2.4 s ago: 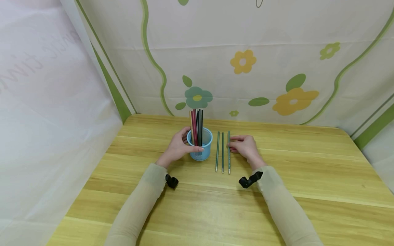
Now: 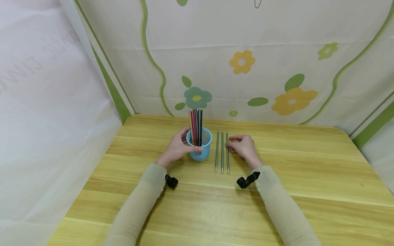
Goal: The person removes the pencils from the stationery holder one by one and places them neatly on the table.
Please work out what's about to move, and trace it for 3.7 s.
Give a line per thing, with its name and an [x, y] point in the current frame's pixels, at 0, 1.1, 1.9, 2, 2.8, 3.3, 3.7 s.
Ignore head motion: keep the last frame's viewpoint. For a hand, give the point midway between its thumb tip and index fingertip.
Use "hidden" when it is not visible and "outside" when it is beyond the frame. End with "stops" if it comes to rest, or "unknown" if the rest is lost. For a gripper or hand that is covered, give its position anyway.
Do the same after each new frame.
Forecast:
black striped pencil: [201, 132] [201, 132] [201, 132] [201, 132] [201, 132] [204, 130] [208, 124]
right hand: [228, 141] [215, 126] [202, 124] [202, 124] [201, 123] [205, 120] [209, 114]

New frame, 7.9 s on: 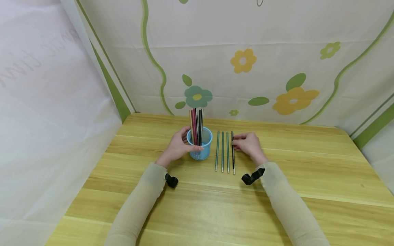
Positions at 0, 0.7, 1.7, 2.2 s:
right hand: [233, 141] [233, 141] [233, 134] [221, 126]

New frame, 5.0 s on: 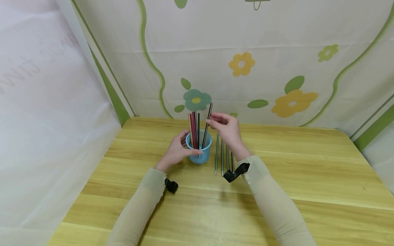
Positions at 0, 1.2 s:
black striped pencil: [207, 127] [227, 119]
right hand: [208, 117] [232, 108]

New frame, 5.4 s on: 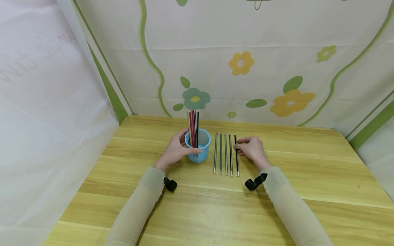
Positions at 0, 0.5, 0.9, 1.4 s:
right hand: [236, 145] [236, 144] [237, 142] [236, 134]

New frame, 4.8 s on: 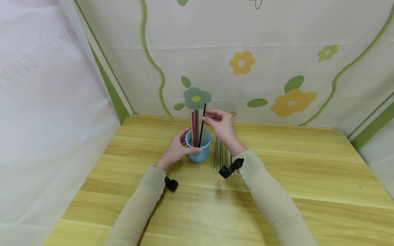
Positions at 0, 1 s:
black striped pencil: [203, 127] [217, 118]
right hand: [203, 114] [221, 105]

